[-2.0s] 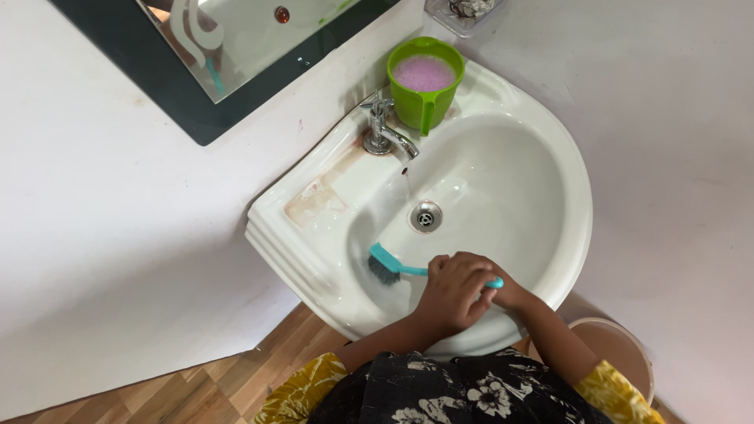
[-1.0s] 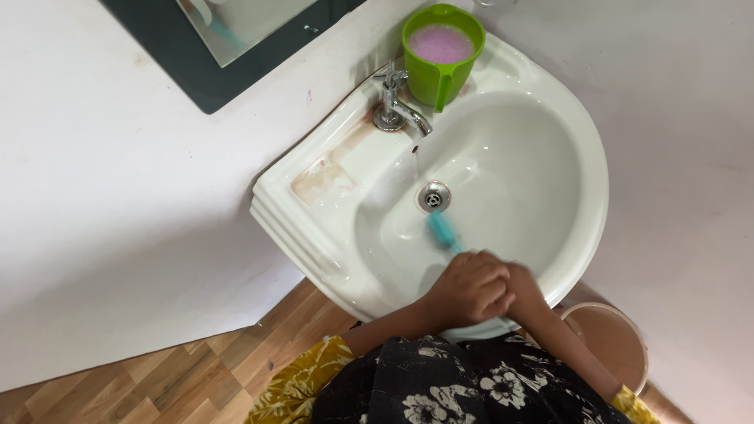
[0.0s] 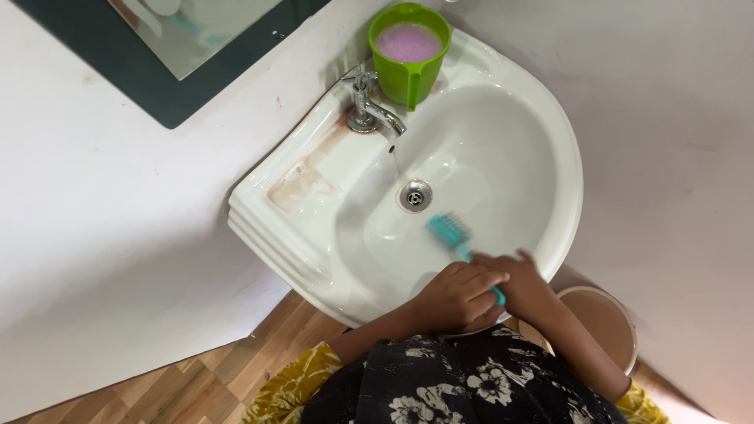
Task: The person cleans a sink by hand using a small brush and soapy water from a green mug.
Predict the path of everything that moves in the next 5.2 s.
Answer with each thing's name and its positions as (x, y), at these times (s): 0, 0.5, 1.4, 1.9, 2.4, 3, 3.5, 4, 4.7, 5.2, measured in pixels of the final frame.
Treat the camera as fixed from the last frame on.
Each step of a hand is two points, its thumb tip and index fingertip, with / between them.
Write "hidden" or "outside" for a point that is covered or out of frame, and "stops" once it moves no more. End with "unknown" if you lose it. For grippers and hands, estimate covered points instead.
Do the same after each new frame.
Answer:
teal scrub brush: (467, 256) (442, 261) (502, 237) (469, 261) (486, 235) (456, 256) (487, 229) (449, 261) (469, 207) (463, 205)
left hand: (502, 312)/(489, 300) (500, 305)/(493, 290) (501, 310)/(500, 296) (500, 312)/(502, 297) (498, 295)/(498, 283) (497, 304)/(495, 290) (493, 293)/(493, 282) (495, 301)/(494, 287) (478, 285)/(473, 248) (478, 287)/(479, 248)
right hand: (489, 286)/(475, 262) (474, 295)/(457, 266) (513, 278)/(503, 257) (493, 289)/(475, 257) (504, 271)/(490, 253) (484, 290)/(467, 261) (493, 268)/(488, 246) (473, 288)/(467, 270) (471, 242)/(467, 218) (468, 237)/(462, 220)

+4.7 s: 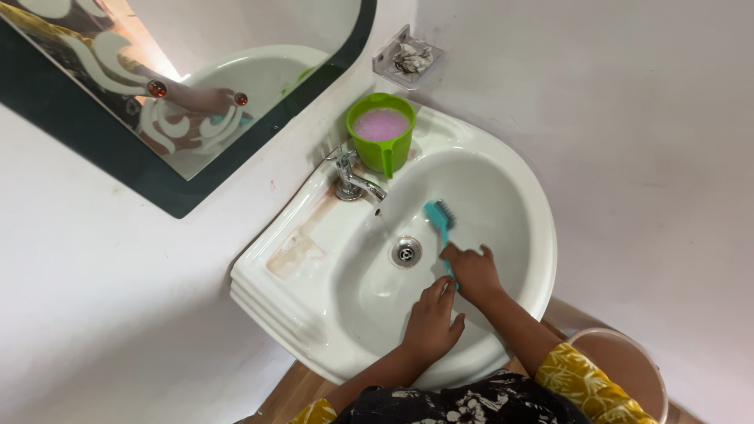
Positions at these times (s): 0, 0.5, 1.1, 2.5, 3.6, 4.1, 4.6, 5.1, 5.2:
teal scrub brush: (445, 244) (439, 243) (435, 243) (427, 251) (421, 246) (413, 261) (434, 243) (450, 225) (450, 224)
right hand: (454, 277)/(446, 255) (451, 273)/(441, 257) (457, 273)/(443, 254) (446, 270)/(434, 259) (442, 272)/(429, 254) (437, 284)/(425, 269) (454, 278)/(444, 256) (460, 259)/(449, 240) (459, 260)/(450, 240)

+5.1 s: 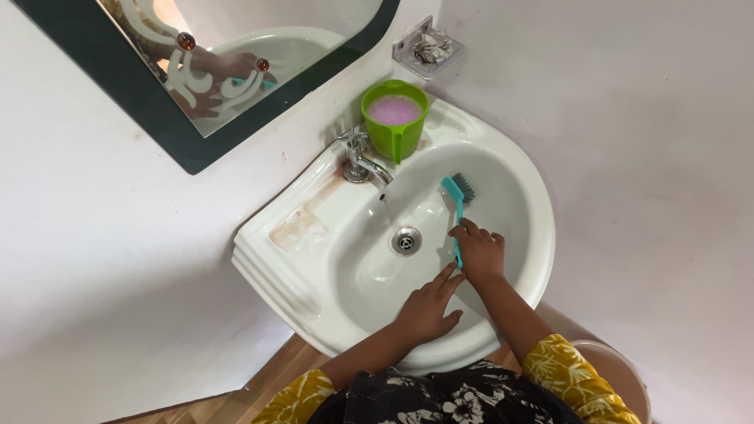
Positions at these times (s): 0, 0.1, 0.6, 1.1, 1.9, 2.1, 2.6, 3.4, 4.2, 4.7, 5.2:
teal scrub brush: (458, 218) (458, 217) (462, 224) (473, 224) (478, 218) (447, 237) (445, 240) (439, 247) (474, 239) (493, 248) (481, 263)
left hand: (457, 317)/(461, 277) (459, 315)/(459, 275) (459, 314)/(462, 278) (458, 312)/(463, 281) (455, 314)/(461, 286) (458, 310)/(462, 282) (455, 308)/(445, 267) (453, 299)/(450, 274) (461, 309)/(465, 282) (468, 332)/(477, 308) (500, 328)/(504, 313)
right hand: (464, 254)/(456, 233) (464, 255)/(456, 234) (463, 260)/(458, 239) (467, 257)/(463, 241) (465, 253)/(463, 250) (452, 263)/(443, 253) (445, 277)/(439, 262) (444, 274)/(439, 266) (468, 281)/(462, 262) (483, 291)/(478, 278) (484, 291)/(475, 285)

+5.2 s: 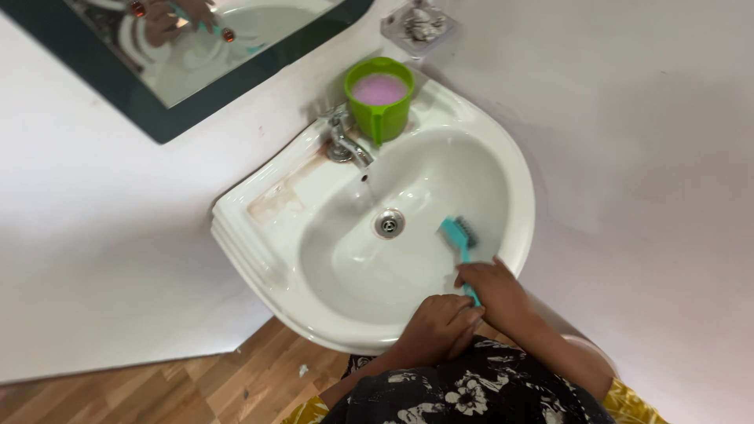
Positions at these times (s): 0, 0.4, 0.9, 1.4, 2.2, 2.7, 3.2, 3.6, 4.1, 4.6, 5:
teal scrub brush: (464, 258) (466, 242) (460, 251) (418, 283) (436, 262) (436, 270) (415, 282) (419, 289) (424, 284) (432, 267) (427, 272)
left hand: (475, 326)/(480, 311) (476, 320)/(479, 293) (462, 334)/(468, 307) (437, 342)/(450, 328) (451, 333)/(465, 312) (468, 325)/(471, 313) (476, 335)/(475, 328) (485, 336)/(491, 329) (483, 338)/(486, 327) (478, 325)/(486, 308) (479, 326)/(491, 303)
right hand: (466, 287)/(458, 279) (473, 279)/(463, 260) (470, 289)/(457, 273) (436, 305)/(425, 292) (450, 269)/(437, 265) (458, 286)/(440, 276) (443, 288)/(434, 290) (448, 291)/(439, 298) (444, 291)/(439, 291) (453, 280)/(446, 278) (451, 277)/(445, 276)

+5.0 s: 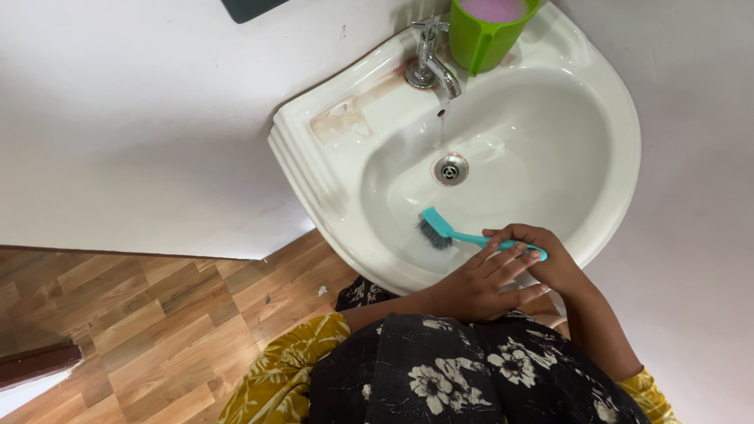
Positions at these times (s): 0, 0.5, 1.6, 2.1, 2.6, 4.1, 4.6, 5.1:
teal scrub brush: (477, 240) (468, 251) (453, 247) (433, 236) (378, 199) (404, 202) (486, 208) (506, 230)
green plastic mug: (489, 26) (489, 26) (489, 26) (504, 26) (528, 93) (497, 228) (590, 199) (605, 196)
left hand: (521, 306)/(542, 288) (527, 308)/(546, 301) (477, 271)/(493, 259) (439, 257)/(444, 245) (367, 199)/(368, 186) (402, 184)/(401, 175) (468, 227)/(479, 214) (456, 256)/(481, 247)
right hand: (503, 251)/(495, 248) (505, 257)/(496, 260) (495, 235)/(473, 215) (505, 33)/(503, 53) (568, 98)/(563, 100) (537, 211)/(549, 224) (643, 207)/(636, 207) (655, 210)/(653, 216)

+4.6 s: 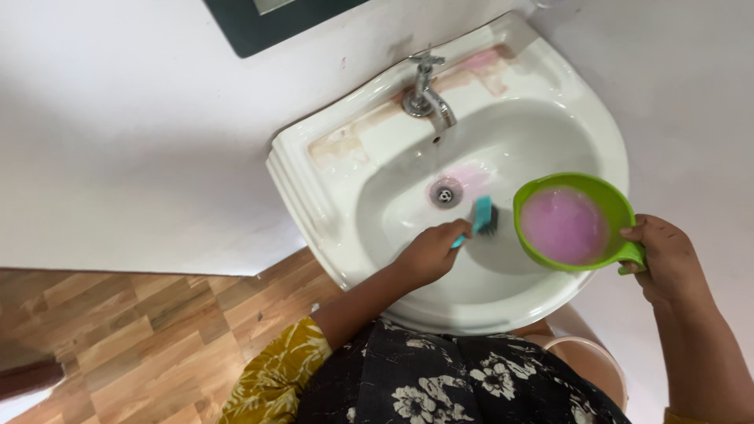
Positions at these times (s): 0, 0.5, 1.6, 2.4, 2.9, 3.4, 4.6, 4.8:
teal scrub brush: (474, 227) (493, 249) (472, 204) (470, 220) (484, 225) (485, 228) (452, 221) (448, 222)
green plastic mug: (573, 223) (586, 221) (608, 151) (547, 87) (501, 59) (487, 53) stops
left hand: (456, 246)/(467, 233) (443, 274)/(468, 265) (454, 242)/(459, 232) (453, 258)/(451, 252) (453, 256)/(452, 249) (453, 265)/(453, 254) (462, 277)/(463, 264) (458, 281)/(463, 264)
right hand: (627, 231)/(620, 231) (639, 234)/(637, 240) (666, 140)/(658, 146) (595, 88)/(592, 93) (535, 65)/(535, 72) (519, 168)/(520, 151) (453, 259)/(449, 230) (452, 258)/(449, 232)

